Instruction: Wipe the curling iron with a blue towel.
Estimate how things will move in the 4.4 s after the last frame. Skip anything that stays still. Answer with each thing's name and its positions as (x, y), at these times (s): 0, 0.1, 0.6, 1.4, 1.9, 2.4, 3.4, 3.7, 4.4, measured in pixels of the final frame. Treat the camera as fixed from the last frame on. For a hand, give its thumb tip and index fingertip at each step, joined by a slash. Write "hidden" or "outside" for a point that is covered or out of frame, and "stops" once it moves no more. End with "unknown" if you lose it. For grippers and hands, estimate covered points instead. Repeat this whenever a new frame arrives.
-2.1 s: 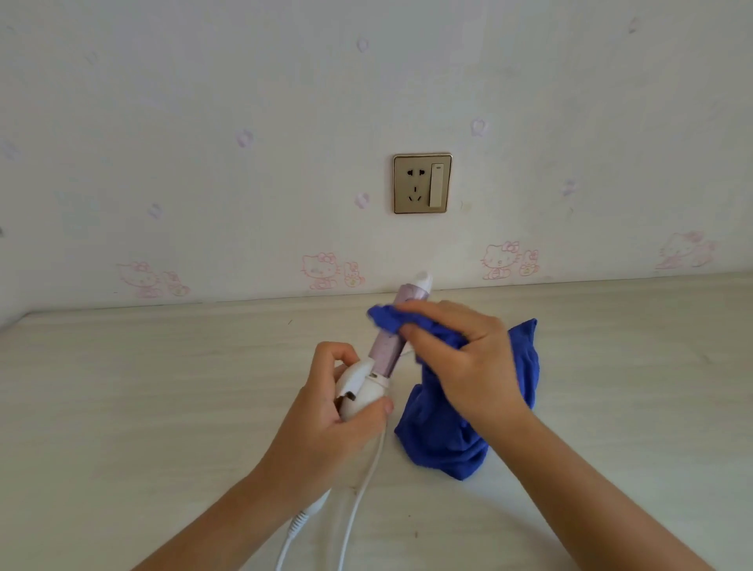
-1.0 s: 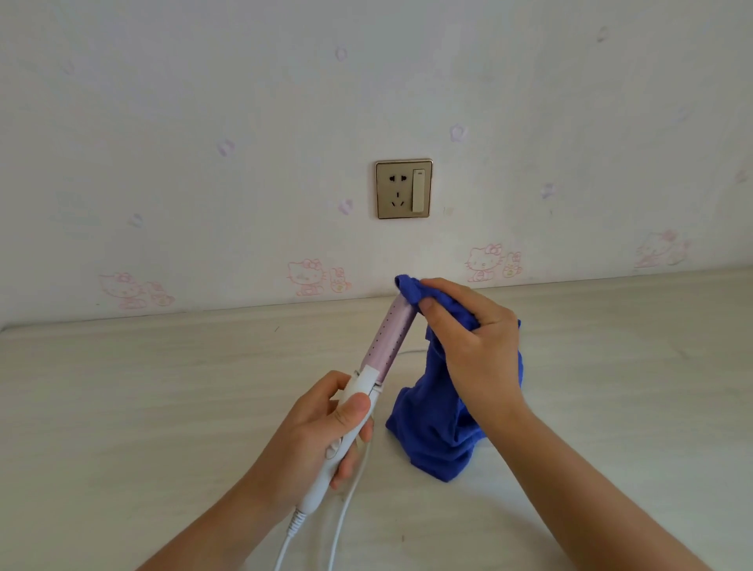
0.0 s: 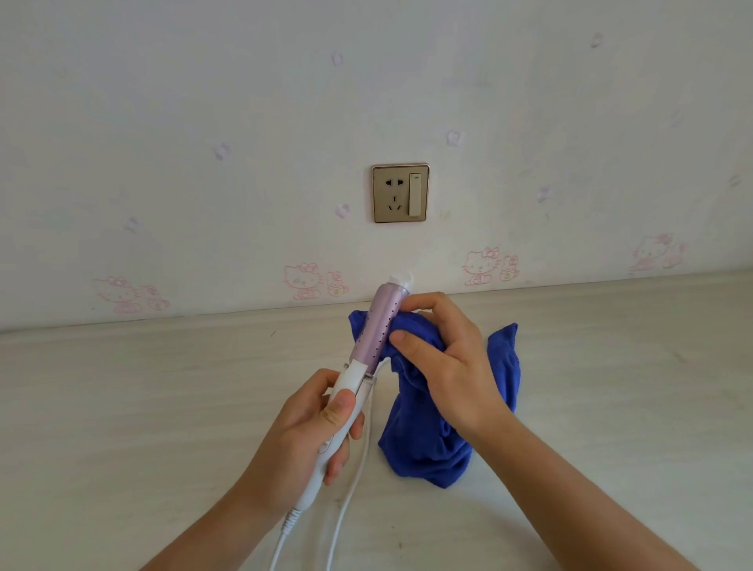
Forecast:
white and purple curling iron: (352, 380) (353, 381) (343, 378) (358, 385) (359, 384) (354, 383) (355, 383) (328, 368) (292, 354)
blue towel: (431, 406) (431, 406) (421, 416) (431, 400) (434, 399) (430, 401) (433, 398) (443, 390) (434, 396)
left hand: (353, 392)/(366, 399) (348, 385)/(370, 408) (340, 381)/(358, 396) (355, 396)/(364, 408) (353, 396)/(367, 403) (351, 395)/(363, 400) (354, 398)/(362, 401) (313, 375)/(346, 389) (277, 347)/(325, 368)
right hand: (399, 331)/(396, 307) (401, 328)/(397, 307) (383, 347)/(380, 331) (417, 318)/(411, 302) (421, 315)/(416, 300) (417, 316)/(413, 304) (427, 310)/(423, 300) (469, 293)/(463, 285) (435, 307)/(432, 302)

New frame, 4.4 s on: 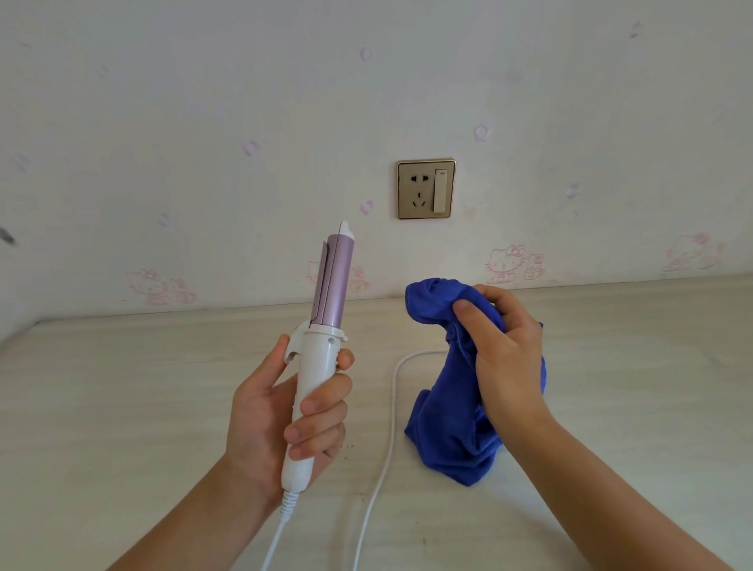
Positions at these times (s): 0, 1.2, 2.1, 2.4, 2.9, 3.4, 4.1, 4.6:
white and purple curling iron: (320, 347) (364, 368) (374, 366) (387, 381) (387, 380) (376, 369) (390, 379) (388, 376)
blue towel: (460, 393) (443, 417) (442, 412) (459, 400) (459, 398) (442, 406) (461, 397) (458, 395)
left hand: (305, 340)/(353, 362) (359, 375)/(381, 380) (368, 378)/(387, 384) (379, 391)/(397, 403) (378, 389)/(397, 399) (370, 382)/(387, 396) (381, 390)/(399, 407) (378, 385)/(395, 403)
right hand: (462, 305)/(459, 299) (403, 354)/(377, 329) (408, 347)/(388, 340) (444, 313)/(432, 288) (443, 313)/(443, 295) (415, 338)/(406, 318) (449, 310)/(446, 293) (443, 312)/(442, 296)

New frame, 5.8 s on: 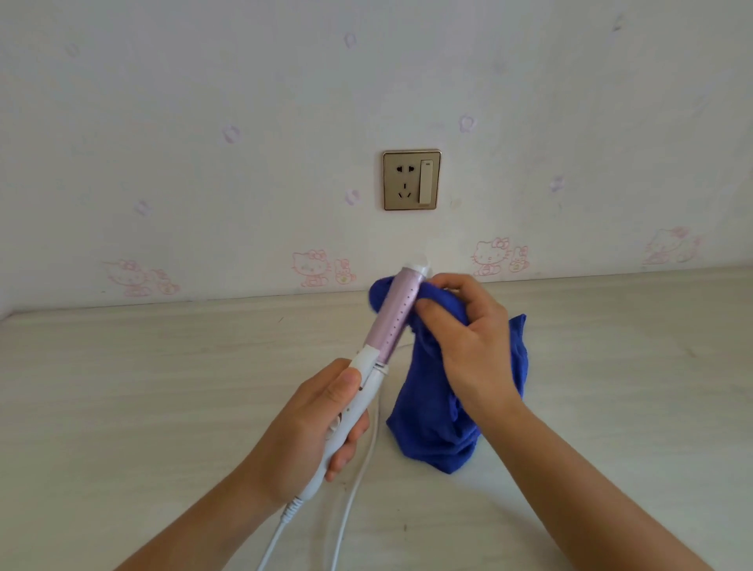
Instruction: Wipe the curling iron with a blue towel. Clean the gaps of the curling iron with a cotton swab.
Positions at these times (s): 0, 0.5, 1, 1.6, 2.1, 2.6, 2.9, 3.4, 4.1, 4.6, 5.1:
white and purple curling iron: (368, 366) (351, 359) (339, 366) (284, 394) (283, 398) (283, 398) (283, 398) (283, 398) (283, 398) (281, 396) (278, 386)
blue towel: (438, 387) (422, 405) (460, 352) (471, 362) (480, 351) stops
cotton swab: hidden hidden (479, 440) (479, 440) (479, 440) (484, 432) (463, 424) (433, 424) (417, 406) (397, 440) (362, 405)
left hand: (357, 373)/(372, 398) (343, 361)/(353, 390) (337, 373)/(338, 384) (296, 428)/(281, 387) (456, 451)/(448, 416) (460, 421)/(454, 424) (443, 427)/(436, 432) (424, 424)/(400, 445) (409, 395)/(387, 414) (318, 410)/(292, 360) (285, 374)/(305, 387)
right hand: (421, 304)/(419, 287) (378, 349)/(378, 331) (456, 264)/(458, 247) (471, 329)/(457, 313) (507, 427)/(504, 420) (509, 432)/(510, 438) (494, 427)/(487, 434) (443, 422)/(483, 436) (430, 405)/(461, 430) (411, 438)/(446, 467) (379, 416)/(351, 401)

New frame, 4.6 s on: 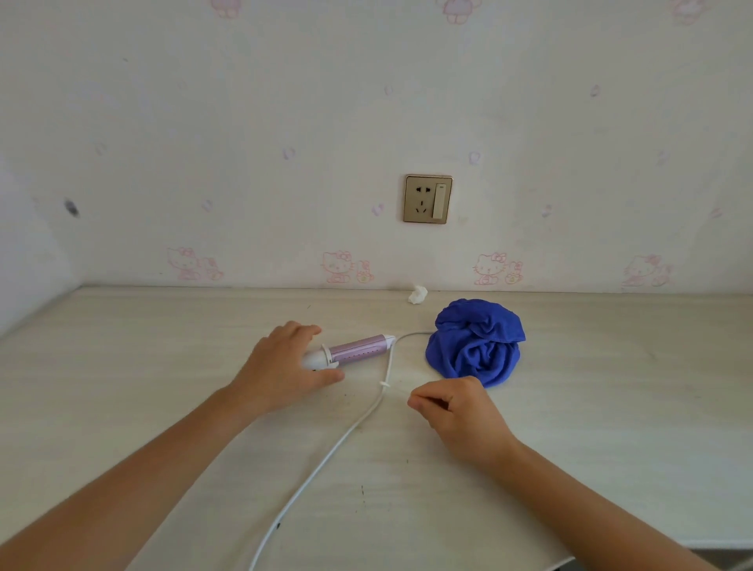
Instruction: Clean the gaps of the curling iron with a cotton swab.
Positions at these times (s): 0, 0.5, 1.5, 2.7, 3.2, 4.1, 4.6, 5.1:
white and purple curling iron: (313, 359) (318, 342) (305, 337) (307, 345) (303, 348) (305, 351) (312, 352) (315, 350)
cotton swab: (405, 396) (380, 363) (325, 344) (325, 355) (310, 393) (316, 370) (322, 357) (326, 342)
left hand: (341, 372)/(321, 335) (324, 333)/(334, 350) (297, 317)/(319, 343) (307, 319)/(327, 346) (296, 320)/(321, 336) (298, 326)/(327, 344) (296, 330)/(334, 354) (299, 330)/(338, 348)
right hand: (416, 396)/(442, 416) (392, 374)/(372, 358) (336, 347)/(324, 348) (332, 354)/(322, 360) (323, 386)/(314, 393) (326, 366)/(319, 375) (332, 352)/(326, 360) (337, 339)/(330, 345)

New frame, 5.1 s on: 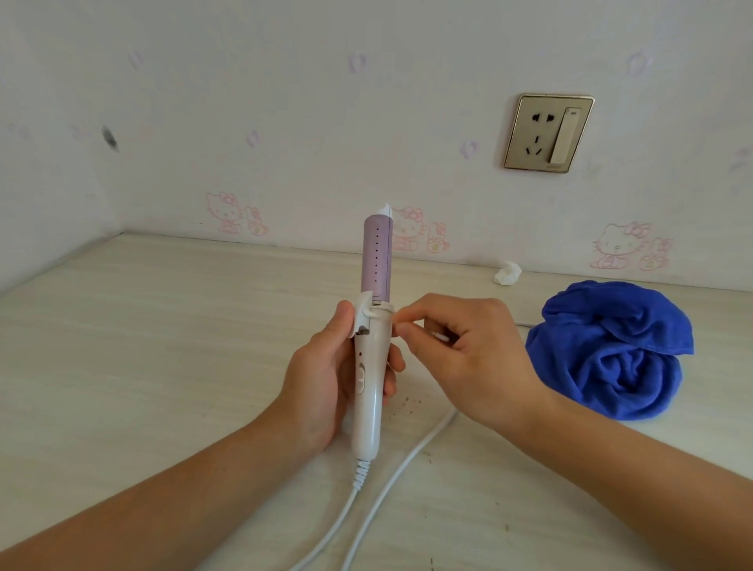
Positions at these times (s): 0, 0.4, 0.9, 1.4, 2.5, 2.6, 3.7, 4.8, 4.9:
cotton swab: (389, 320) (391, 313) (391, 327) (388, 342) (401, 339) (391, 343) (379, 402) (383, 402) (387, 367)
left hand: (351, 299)/(405, 331) (348, 301)/(404, 332) (343, 302)/(402, 331) (350, 300)/(405, 329) (377, 305)/(398, 332) (374, 302)/(397, 328) (365, 298)/(389, 333) (351, 308)/(379, 323) (347, 310)/(378, 319)
right hand: (406, 317)/(394, 325) (410, 315)/(396, 320) (409, 322)/(396, 331) (403, 333)/(396, 347) (409, 332)/(404, 347) (404, 340)/(393, 352) (392, 391)/(384, 404) (395, 393)/(392, 406) (402, 367)/(402, 381)

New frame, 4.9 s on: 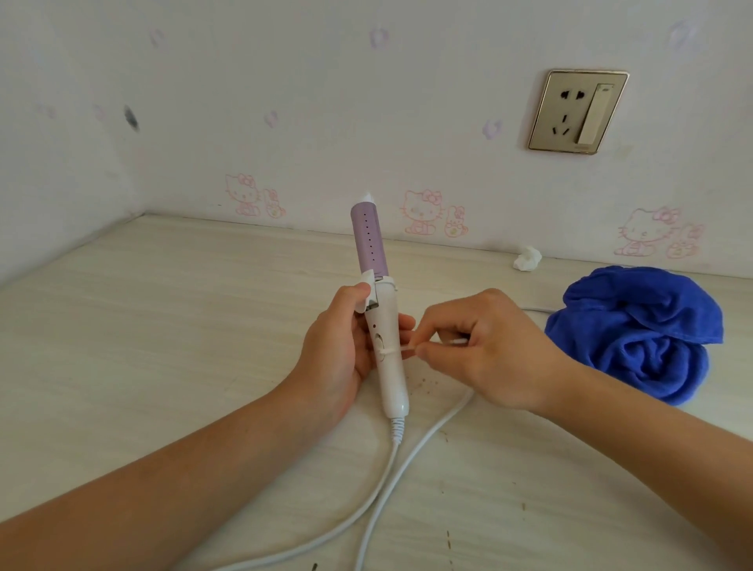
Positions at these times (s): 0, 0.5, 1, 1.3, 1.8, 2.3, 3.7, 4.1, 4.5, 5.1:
white and purple curling iron: (381, 305) (389, 312) (387, 325) (381, 324) (385, 325) (385, 324) (380, 323) (385, 325) (388, 331) (382, 333)
cotton swab: (406, 347) (405, 337) (402, 338) (396, 338) (409, 307) (405, 317) (389, 364) (402, 336) (410, 320) (410, 325)
left hand: (366, 290)/(396, 300) (369, 295)/(409, 302) (370, 304)/(411, 323) (367, 276)/(403, 324) (367, 286)/(403, 315) (368, 285)/(405, 314) (364, 298)/(405, 307) (368, 302)/(405, 303) (377, 307)/(413, 310) (396, 296)/(404, 321)
right hand: (420, 348)/(420, 361) (418, 333)/(413, 348) (417, 335)/(412, 349) (411, 334)/(406, 349) (421, 307)/(418, 321) (418, 317)/(414, 330) (405, 361)/(405, 374) (417, 332)/(414, 345) (420, 319)/(418, 334) (423, 319)/(418, 332)

